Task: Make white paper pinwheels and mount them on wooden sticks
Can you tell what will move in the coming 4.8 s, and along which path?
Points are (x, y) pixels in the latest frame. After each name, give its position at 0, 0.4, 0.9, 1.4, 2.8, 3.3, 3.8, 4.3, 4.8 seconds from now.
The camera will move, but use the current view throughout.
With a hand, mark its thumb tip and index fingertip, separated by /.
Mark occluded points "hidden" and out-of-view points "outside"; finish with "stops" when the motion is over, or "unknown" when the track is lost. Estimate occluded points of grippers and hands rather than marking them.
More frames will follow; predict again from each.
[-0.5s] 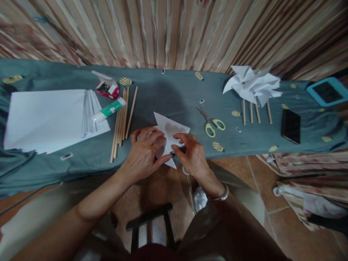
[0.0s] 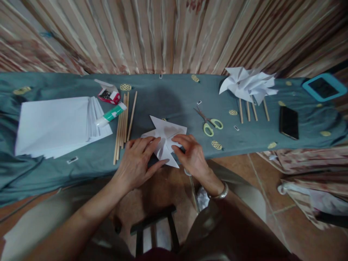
left hand: (164, 161)/(161, 141) (167, 164)/(164, 148) (165, 165)/(165, 149) (164, 165)/(165, 149) (165, 159)/(166, 146) stops
right hand: (174, 145)/(170, 142) (173, 145)/(168, 144) (174, 143)/(169, 141) (174, 142)/(168, 137) (187, 128)/(182, 123) (184, 123)/(179, 126) (176, 126)/(174, 126) (172, 136)/(174, 136) (174, 143)/(174, 145)

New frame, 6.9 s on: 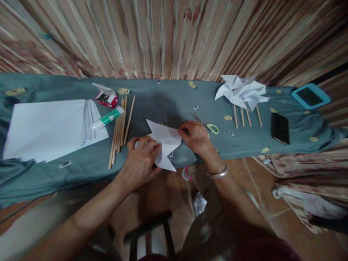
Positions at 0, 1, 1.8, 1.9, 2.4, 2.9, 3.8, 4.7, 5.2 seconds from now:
right hand: (180, 130)/(179, 131) (179, 135)/(179, 136) (168, 138)/(164, 140) (165, 141)/(161, 141) (163, 143)/(160, 136) (162, 143)/(157, 138) (178, 132)/(180, 129) (168, 139)/(164, 141) (164, 145)/(159, 147)

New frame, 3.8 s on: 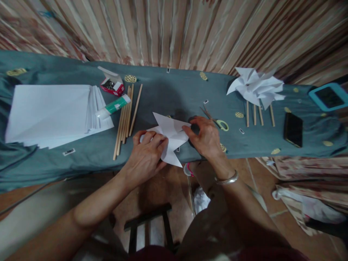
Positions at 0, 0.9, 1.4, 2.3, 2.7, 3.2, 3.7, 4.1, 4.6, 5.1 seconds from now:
right hand: (185, 126)/(187, 123) (175, 133)/(171, 135) (171, 138)/(165, 141) (171, 140)/(164, 141) (171, 140)/(164, 140) (171, 140)/(164, 141) (171, 140)/(165, 140) (171, 140)/(165, 139) (171, 140)/(165, 139) (172, 137)/(166, 135)

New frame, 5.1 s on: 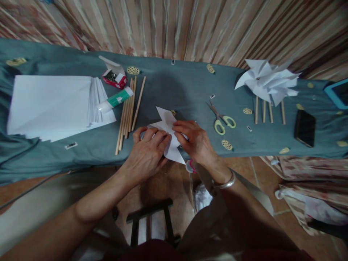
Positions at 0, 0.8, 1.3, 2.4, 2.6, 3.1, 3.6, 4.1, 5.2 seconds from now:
white paper pinwheel: (171, 134) (168, 134) (168, 134) (167, 132) (167, 132) (166, 132) (167, 132) (167, 133) (171, 116)
left hand: (167, 153)/(172, 139) (165, 153)/(172, 139) (166, 152)/(170, 139) (162, 153)/(171, 138) (162, 154)/(171, 139) (162, 152)/(169, 138) (162, 152)/(169, 138) (161, 153)/(169, 138) (150, 122)/(147, 109)
right hand: (175, 133)/(169, 131) (174, 138)/(166, 138) (178, 137)/(167, 134) (170, 129)/(164, 116) (169, 130)/(163, 117) (171, 129)/(163, 118) stops

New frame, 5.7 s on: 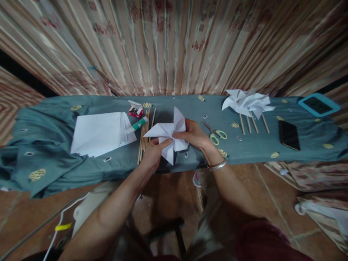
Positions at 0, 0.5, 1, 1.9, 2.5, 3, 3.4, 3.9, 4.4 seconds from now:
white paper pinwheel: (172, 137) (170, 137) (169, 138) (162, 133) (76, 111) (69, 113) (68, 112) (70, 112) (74, 111)
left hand: (175, 140)/(172, 139) (172, 139)/(169, 135) (172, 139)/(168, 138) (165, 133)/(162, 134) (80, 110)/(77, 113) (71, 113)/(71, 116) (69, 112)/(70, 117) (71, 112)/(70, 115) (74, 110)/(75, 115)
right hand: (172, 136)/(173, 127) (169, 137)/(171, 125) (169, 138)/(169, 127) (162, 133)/(166, 124) (149, 117)/(145, 116) (133, 114)/(133, 118) (137, 116)/(135, 118) (137, 116)/(134, 118) (134, 112)/(135, 115)

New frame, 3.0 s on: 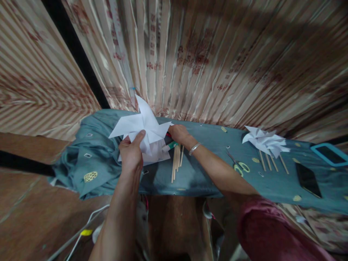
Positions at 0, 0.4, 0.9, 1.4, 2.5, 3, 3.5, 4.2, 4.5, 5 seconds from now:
white paper pinwheel: (144, 130) (143, 129) (144, 129) (146, 128) (203, 144) (217, 148) stops
left hand: (147, 130)/(142, 131) (147, 130)/(141, 132) (147, 129)/(141, 130) (149, 128)/(143, 131) (206, 144)/(201, 146) (221, 149)/(216, 148) stops
right hand: (169, 133)/(167, 136) (172, 135)/(170, 137) (171, 135)/(169, 136) (170, 132)/(169, 134) (215, 151)/(216, 151) (219, 151)/(219, 152) stops

